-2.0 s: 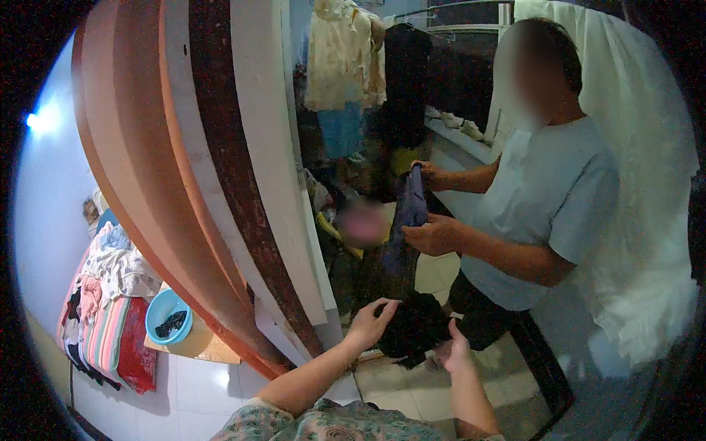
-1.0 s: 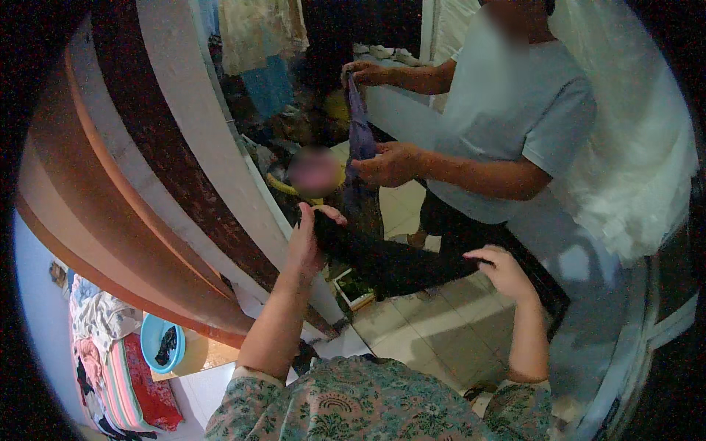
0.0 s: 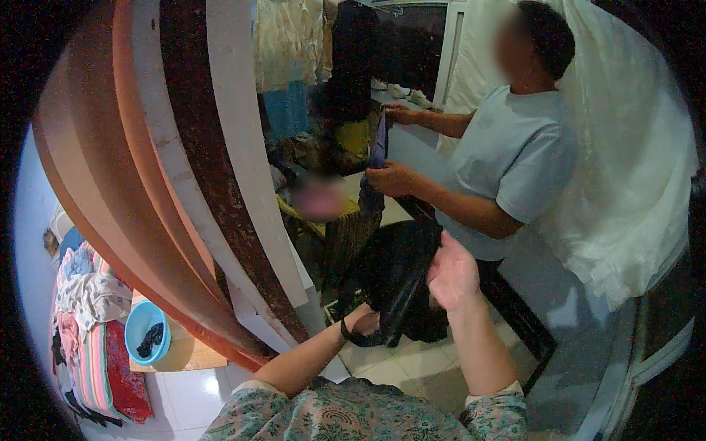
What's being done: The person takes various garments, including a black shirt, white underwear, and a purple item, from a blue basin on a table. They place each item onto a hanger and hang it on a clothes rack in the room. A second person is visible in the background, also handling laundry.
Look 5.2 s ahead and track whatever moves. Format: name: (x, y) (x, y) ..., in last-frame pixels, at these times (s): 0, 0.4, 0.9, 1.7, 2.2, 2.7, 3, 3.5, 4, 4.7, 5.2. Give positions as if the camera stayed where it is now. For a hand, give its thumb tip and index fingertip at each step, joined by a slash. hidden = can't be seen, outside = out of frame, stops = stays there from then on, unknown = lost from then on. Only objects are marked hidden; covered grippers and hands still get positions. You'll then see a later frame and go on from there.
black bra: (397, 278) (389, 320) (408, 314) (421, 315) (421, 314) (422, 321) (423, 328) (398, 331) (320, 364) (225, 359) (203, 352)
left hand: (394, 316)/(400, 305) (383, 296)/(400, 302) (415, 303)/(416, 309) (401, 292)/(399, 304) (404, 298)/(387, 314) (402, 327)/(394, 292) (418, 330)/(414, 305) (400, 327)/(395, 327) (302, 384)/(279, 335) (225, 389)/(218, 366) (167, 365)/(161, 364)
right hand: (442, 237)/(426, 231) (444, 295)/(433, 294) (426, 319)/(416, 315) (452, 307)/(450, 317) (449, 294)/(452, 307) (439, 303)/(437, 300) (440, 304)/(436, 312) (406, 316)/(404, 297) (329, 346)/(329, 324) (215, 332)/(221, 317) (200, 332)/(204, 323)

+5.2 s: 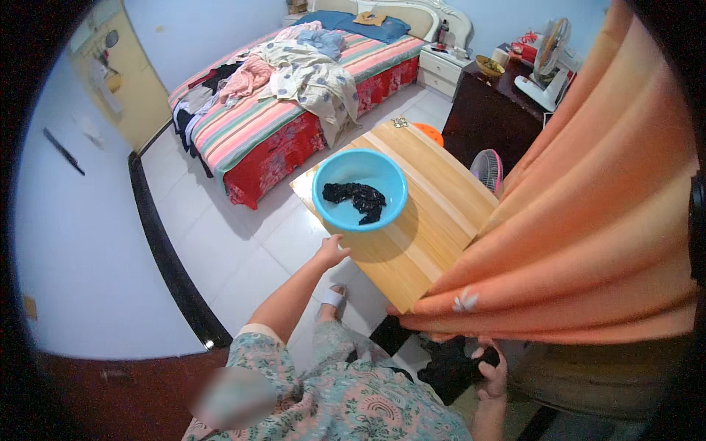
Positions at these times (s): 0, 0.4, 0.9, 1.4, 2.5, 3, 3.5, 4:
black bra: (452, 368) (421, 310) (410, 278) (399, 239) (370, 184) (371, 196) (367, 198) (378, 185)
black lace underwear: (356, 200) (356, 200) (376, 207) (361, 165) (359, 124) (370, 132) (373, 137) (336, 135)
left hand: (349, 251)/(341, 236) (359, 205)/(339, 188) (373, 216)/(374, 206) (357, 170)/(364, 172) (365, 120)/(373, 127) (380, 135)/(382, 136) (384, 138)/(380, 136) (346, 133)/(354, 121)
right hand: (481, 365)/(483, 344) (459, 322)/(461, 324) (442, 292)/(452, 301) (424, 240)/(438, 225) (372, 151)/(387, 148) (395, 145)/(379, 156) (384, 150)/(375, 156) (410, 131)/(406, 142)

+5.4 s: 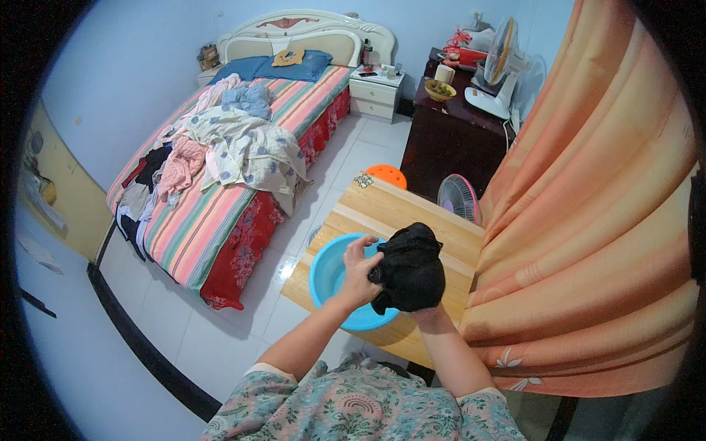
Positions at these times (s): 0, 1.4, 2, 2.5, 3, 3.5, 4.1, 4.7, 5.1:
black bra: (413, 276) (368, 316) (484, 429) outside (574, 434) outside outside (615, 430) (623, 418)
black lace underwear: (386, 256) (417, 291) (531, 437) outside outside (612, 437) hidden hidden hidden
left hand: (382, 273)/(386, 256) (377, 284)/(391, 281) (522, 422)/(529, 415) (567, 439)/(572, 432) (594, 426)/(590, 421) outside/(616, 425) (620, 430)/(624, 417) unknown
right hand: (419, 264)/(405, 248) (435, 301)/(441, 281) outside/(554, 438) unknown

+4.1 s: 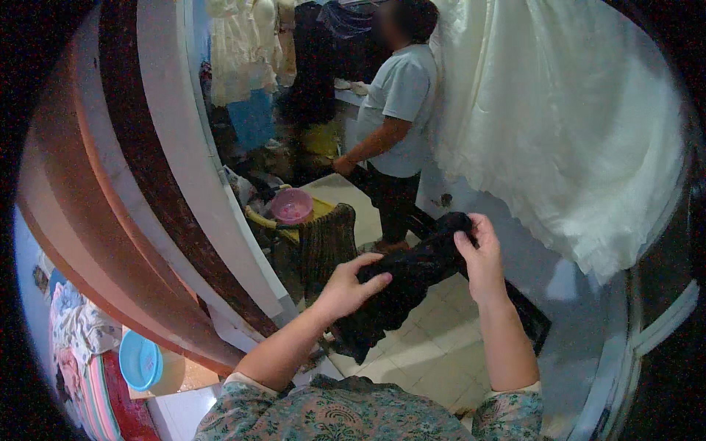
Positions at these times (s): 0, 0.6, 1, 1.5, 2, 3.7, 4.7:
black bra: (360, 330) (355, 292) (358, 266) (384, 248) (373, 247) (343, 226) (359, 289)
black lace underwear: (416, 268) (430, 242) (471, 288) (405, 285) (423, 238) (363, 238) (381, 270)
left hand: (388, 278)/(381, 259) (357, 212)/(359, 204) (350, 201)/(358, 203) (376, 226)/(372, 204) (350, 213)/(347, 193) (356, 168)/(357, 153) (343, 261)/(335, 256)
right hand: (455, 234)/(460, 218) (495, 209)/(495, 198) (482, 214)/(476, 209) (422, 259)/(425, 241) (443, 223)/(446, 211) (374, 272)/(371, 259) (387, 239)/(376, 235)

